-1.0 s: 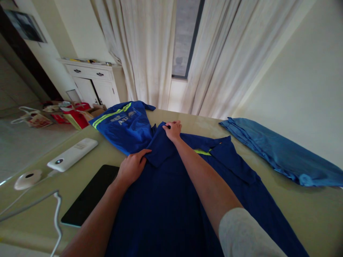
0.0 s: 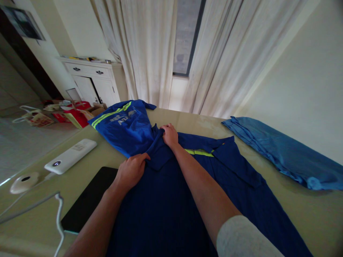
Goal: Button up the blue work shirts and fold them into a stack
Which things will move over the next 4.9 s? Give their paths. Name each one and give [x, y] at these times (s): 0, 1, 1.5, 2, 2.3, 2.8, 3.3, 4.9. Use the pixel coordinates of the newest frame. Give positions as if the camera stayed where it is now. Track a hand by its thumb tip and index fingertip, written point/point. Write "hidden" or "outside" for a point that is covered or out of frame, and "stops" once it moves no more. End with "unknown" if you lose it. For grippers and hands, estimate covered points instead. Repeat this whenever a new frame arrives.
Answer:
dark blue work shirt with reflective stripe: [177, 196] [183, 206] [187, 212] [223, 207] [210, 168] [199, 169] [199, 215] [197, 208]
right hand: [165, 132]/[160, 129] outside outside outside [294, 153]/[270, 155] [277, 207]/[276, 198] [301, 222]/[304, 225] outside

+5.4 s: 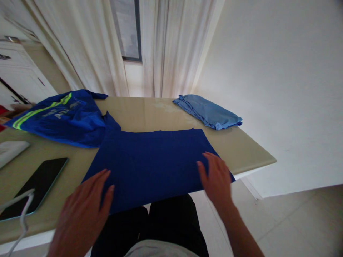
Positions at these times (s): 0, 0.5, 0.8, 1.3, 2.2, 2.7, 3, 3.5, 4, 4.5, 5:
dark blue work shirt with reflective stripe: [157, 166] [155, 165] [156, 170] [154, 168] [169, 163] [227, 118] [217, 116] stops
blue work shirt with logo and yellow stripes: [63, 119] [63, 119] [63, 119] [63, 119] [63, 119] [63, 119] [63, 119] [70, 119] [156, 145] [180, 159] [173, 161]
left hand: [110, 195]/[111, 171] [101, 187]/[107, 167] [152, 144]/[150, 135] [120, 142]/[122, 131] [133, 133]/[134, 134] unknown
right hand: [199, 165]/[201, 156] [209, 168]/[213, 155] [155, 146]/[156, 134] [188, 138]/[193, 128] [209, 159]/[200, 154] [218, 71]/[216, 65] [189, 116]/[191, 111] [186, 139]/[184, 134] [193, 130]/[188, 130] [194, 131]/[189, 131] [140, 177]/[147, 141]

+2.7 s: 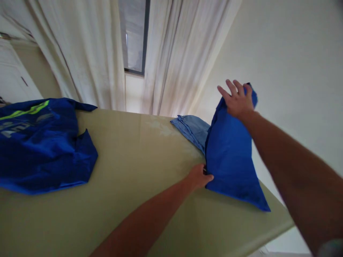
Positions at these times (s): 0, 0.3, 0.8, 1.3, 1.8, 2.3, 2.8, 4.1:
dark blue work shirt with reflective stripe: [233, 153] [220, 146] stops
blue work shirt with logo and yellow stripes: [40, 144] [40, 144] [18, 141] [134, 211] [171, 225] [159, 231] [107, 231] [126, 235]
right hand: [226, 99]/[223, 92] [187, 141]/[190, 135] [181, 175]/[180, 167] [192, 166]/[185, 162] [194, 174]/[187, 168] outside/[125, 191] unknown

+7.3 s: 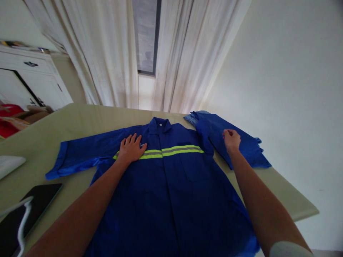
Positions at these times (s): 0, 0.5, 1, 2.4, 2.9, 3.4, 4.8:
blue work shirt with logo and yellow stripes: [166, 182] [166, 182] [166, 182] [161, 181] [160, 180] [159, 183] [162, 177]
left hand: [145, 144]/[140, 136] [145, 144]/[140, 136] [145, 143]/[140, 136] [135, 159]/[132, 147] [139, 163]/[135, 150] [137, 186]/[135, 169] [156, 145]/[160, 145]
right hand: [221, 130]/[221, 131] [203, 134]/[203, 132] [183, 145]/[185, 137] [180, 151]/[186, 142] [169, 156]/[171, 144] [167, 167]/[171, 154] [167, 169]/[164, 165]

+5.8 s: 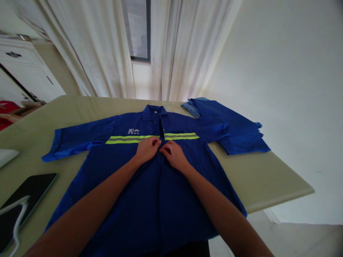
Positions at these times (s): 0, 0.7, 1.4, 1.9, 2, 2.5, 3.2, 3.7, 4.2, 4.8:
blue work shirt with logo and yellow stripes: [159, 166] [152, 156] [153, 159] [154, 158] [154, 158] [154, 159] [150, 154] stops
left hand: [160, 141]/[160, 144] [156, 129]/[156, 131] [158, 148]/[156, 150] [158, 148]/[154, 155] [158, 146]/[154, 154] [158, 146]/[153, 153] [154, 132]/[153, 137] [159, 144]/[157, 149] [156, 139]/[155, 143] [158, 140]/[158, 141]
right hand: [160, 149]/[160, 151] [152, 159]/[154, 152] [153, 167]/[157, 163] [156, 163]/[157, 163] [156, 162]/[156, 161] [157, 159]/[158, 160] [153, 161]/[157, 157] [162, 157]/[165, 159] [161, 164]/[160, 166] [160, 168]/[162, 167]

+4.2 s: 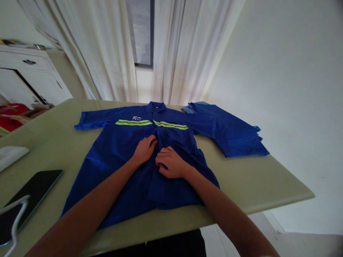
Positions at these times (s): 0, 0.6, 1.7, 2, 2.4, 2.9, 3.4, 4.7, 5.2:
left hand: [156, 140]/[156, 144] [158, 141]/[159, 142] [158, 154]/[152, 165] [160, 155]/[159, 160] [160, 156]/[155, 167] [157, 154]/[157, 159] [156, 152]/[158, 156] unknown
right hand: [160, 164]/[159, 166] [159, 167]/[161, 167] [159, 160]/[161, 164] [160, 161]/[162, 163] [159, 162]/[160, 165] [158, 163]/[159, 163] [156, 172]/[165, 172] [163, 173]/[170, 172] [162, 173]/[169, 172]

